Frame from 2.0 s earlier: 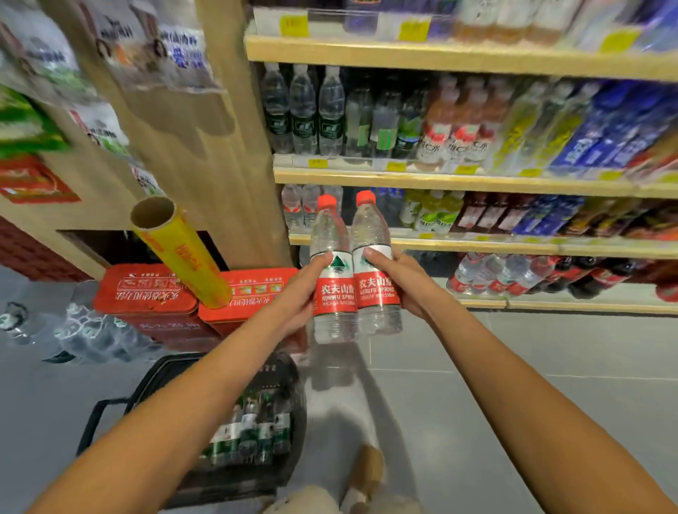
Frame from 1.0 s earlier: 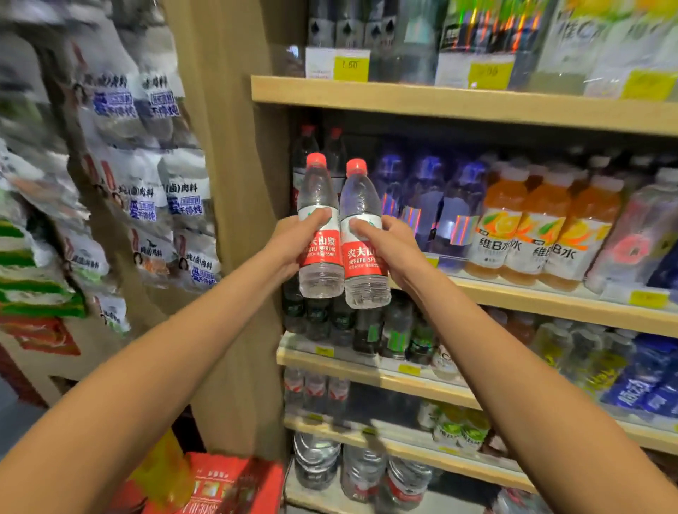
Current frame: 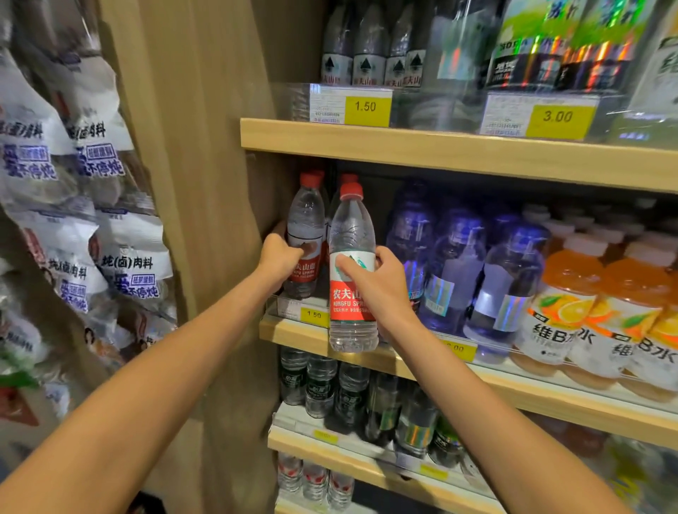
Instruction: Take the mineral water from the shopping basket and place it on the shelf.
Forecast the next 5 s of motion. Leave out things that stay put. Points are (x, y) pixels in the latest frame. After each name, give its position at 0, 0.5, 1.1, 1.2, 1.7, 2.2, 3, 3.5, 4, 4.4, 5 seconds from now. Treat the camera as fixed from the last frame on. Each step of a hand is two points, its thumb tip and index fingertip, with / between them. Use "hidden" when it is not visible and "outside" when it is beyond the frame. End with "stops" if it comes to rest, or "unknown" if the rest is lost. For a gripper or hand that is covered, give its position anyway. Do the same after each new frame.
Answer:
red-label water bottle: (353, 269) (363, 280) (361, 277) (358, 272) (345, 233) (342, 242) (337, 242) (335, 251) (335, 251) (335, 251) hidden
left hand: (315, 243)/(300, 230) (300, 246)/(287, 242) (350, 219)/(353, 231) (357, 231)/(350, 226) (343, 197)/(338, 191) (319, 240)/(326, 243) (316, 255)/(318, 245) (310, 344)/(304, 309) outside outside outside
right hand: (337, 257)/(355, 251) (347, 268)/(364, 259) (346, 266)/(362, 255) (344, 262)/(358, 250) (326, 253)/(351, 238) (322, 267)/(348, 252) (322, 272)/(345, 270) (348, 351)/(365, 328) outside outside outside

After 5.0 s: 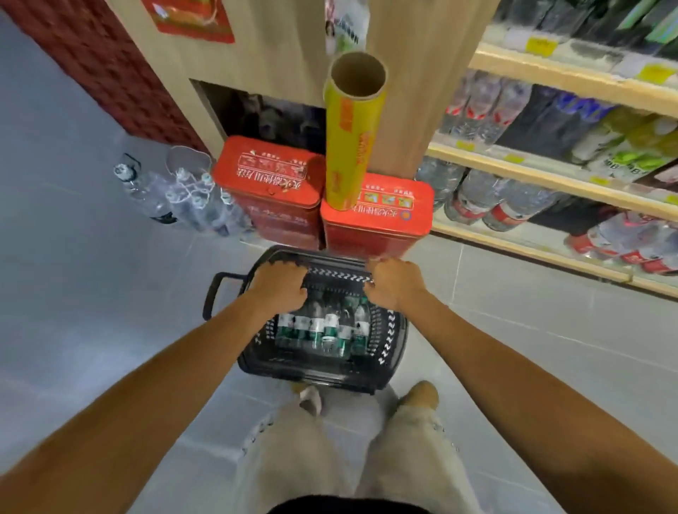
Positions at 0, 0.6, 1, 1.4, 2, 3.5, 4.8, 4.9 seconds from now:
green-label water bottle: (285, 323) (285, 323) (285, 323) (287, 315) (285, 319) (406, 255) hidden hidden
green-label water bottle: (331, 322) (331, 322) (331, 322) (332, 318) (333, 321) (449, 275) hidden hidden
left hand: (306, 281)/(301, 270) (311, 336)/(306, 329) (295, 327)/(292, 311) (294, 323)/(280, 305) (293, 322)/(280, 313) (410, 264)/(416, 235) unknown
right hand: (365, 275)/(371, 266) (343, 326)/(348, 320) (324, 327)/(331, 323) (323, 324)/(336, 315) (321, 324)/(339, 315) (451, 278)/(440, 262) unknown

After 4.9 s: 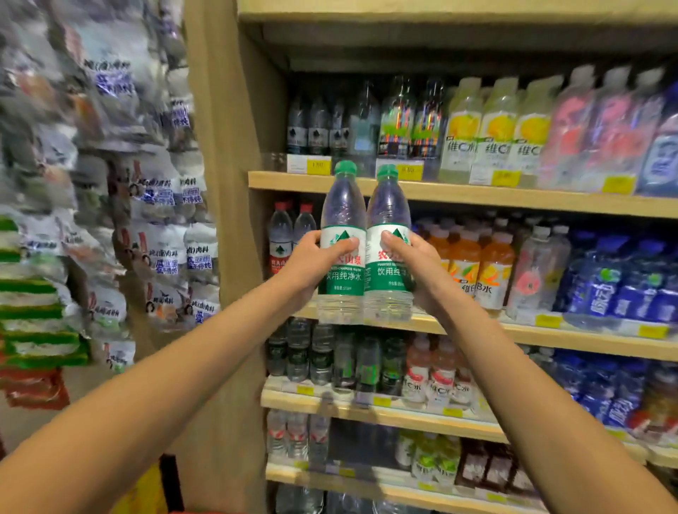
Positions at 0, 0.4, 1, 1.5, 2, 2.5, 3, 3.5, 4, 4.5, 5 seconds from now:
green-label water bottle: (342, 245) (305, 146) (283, 103) (288, 117) (290, 119) (288, 120) (286, 119) (279, 105) stops
green-label water bottle: (388, 247) (354, 149) (332, 131) (334, 134) (340, 141) (341, 141) (340, 141) (339, 140) (324, 116) (316, 102) (315, 119)
left hand: (357, 242)/(344, 239) (315, 137)/(314, 150) (292, 90)/(285, 104) (299, 122)/(280, 123) (302, 135)/(290, 135) (300, 140)/(284, 132) (298, 141)/(283, 132) (316, 106)/(320, 123) (324, 82)/(324, 98) (316, 107)/(302, 91) (310, 132)/(303, 118)
right hand: (378, 237)/(377, 236) (342, 134)/(347, 141) (320, 110)/(323, 125) (326, 117)/(325, 130) (334, 124)/(330, 136) (335, 124)/(331, 136) (335, 124)/(331, 135) (332, 124)/(330, 133) (317, 105)/(316, 118) (309, 116)/(326, 107) (307, 143)/(317, 136)

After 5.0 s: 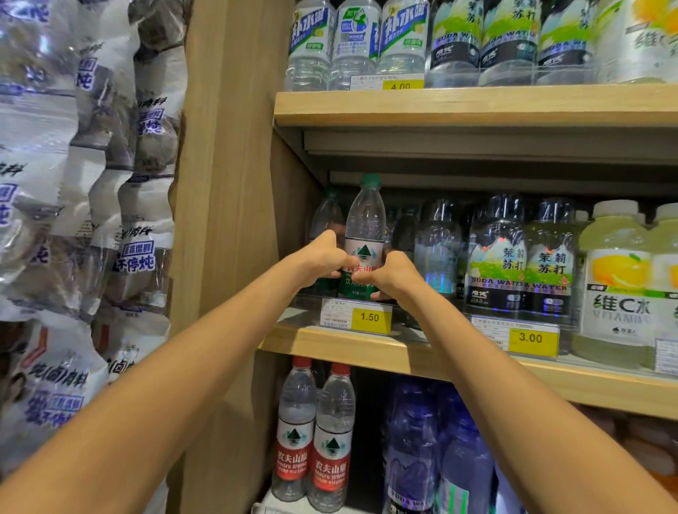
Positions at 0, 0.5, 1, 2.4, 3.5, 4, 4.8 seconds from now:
left hand: (358, 261)/(347, 241) (355, 264)/(343, 249) (337, 267)/(338, 251) (331, 254)/(324, 242) outside unknown
right hand: (351, 276)/(365, 264) (352, 273)/(367, 263) (365, 279)/(367, 267) (374, 263)/(380, 265) unknown

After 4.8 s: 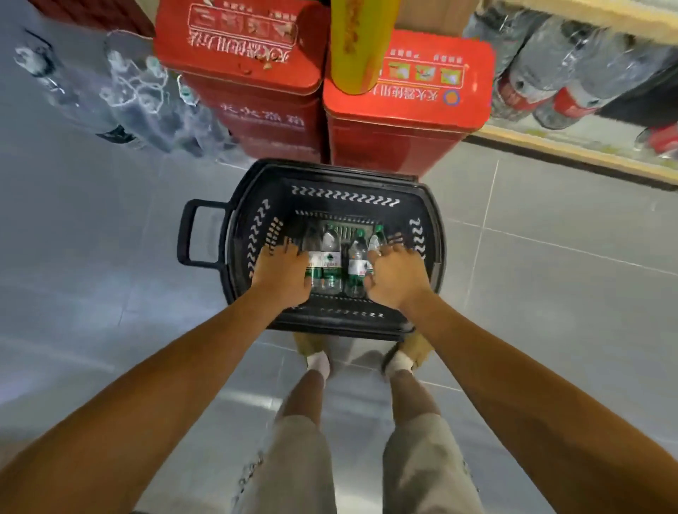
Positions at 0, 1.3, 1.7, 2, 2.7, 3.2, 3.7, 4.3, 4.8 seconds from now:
green-label water bottle: (312, 258) (312, 257) (324, 252) (423, 265) hidden hidden hidden hidden hidden
green-label water bottle: (332, 259) (340, 259) (388, 252) (511, 280) hidden hidden hidden hidden hidden
left hand: (311, 275)/(303, 252) (320, 251)/(310, 247) (338, 243)/(319, 236) (452, 259)/(418, 240) unknown
right hand: (366, 273)/(374, 251) (329, 255)/(353, 239) (373, 251)/(393, 228) (495, 283)/(526, 252) unknown

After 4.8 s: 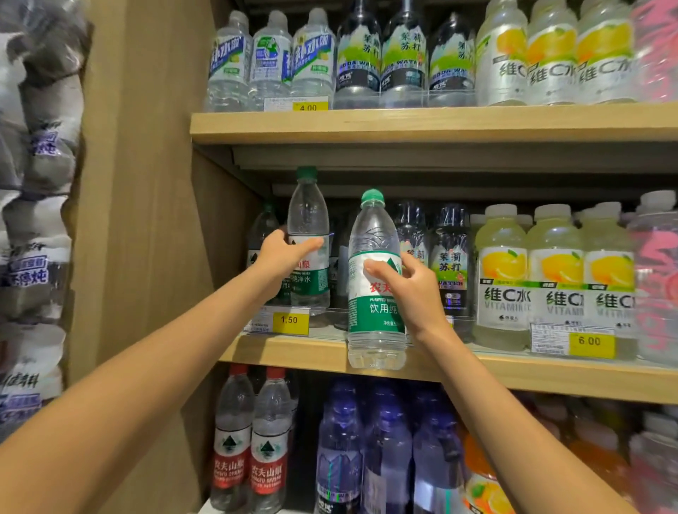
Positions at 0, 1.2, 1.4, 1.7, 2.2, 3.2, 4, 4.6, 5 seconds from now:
green-label water bottle: (308, 244) (321, 260) (322, 260) (325, 259) (325, 260) (308, 253) stops
green-label water bottle: (375, 282) (377, 288) (378, 289) (378, 287) (378, 289) (288, 231) (244, 256) stops
left hand: (321, 236)/(300, 233) (323, 293)/(306, 286) (327, 292)/(309, 285) (331, 293)/(309, 281) (331, 281)/(310, 286) (278, 193)/(274, 207) (247, 270)/(235, 249) (227, 273)/(225, 242) (224, 277)/(222, 242)
right hand: (366, 266)/(370, 260) (367, 271)/(370, 268) (371, 272)/(370, 267) (371, 272)/(371, 267) (368, 273)/(372, 268) (279, 238)/(290, 239) (243, 276)/(252, 266) (234, 276)/(251, 269) (233, 275)/(252, 266)

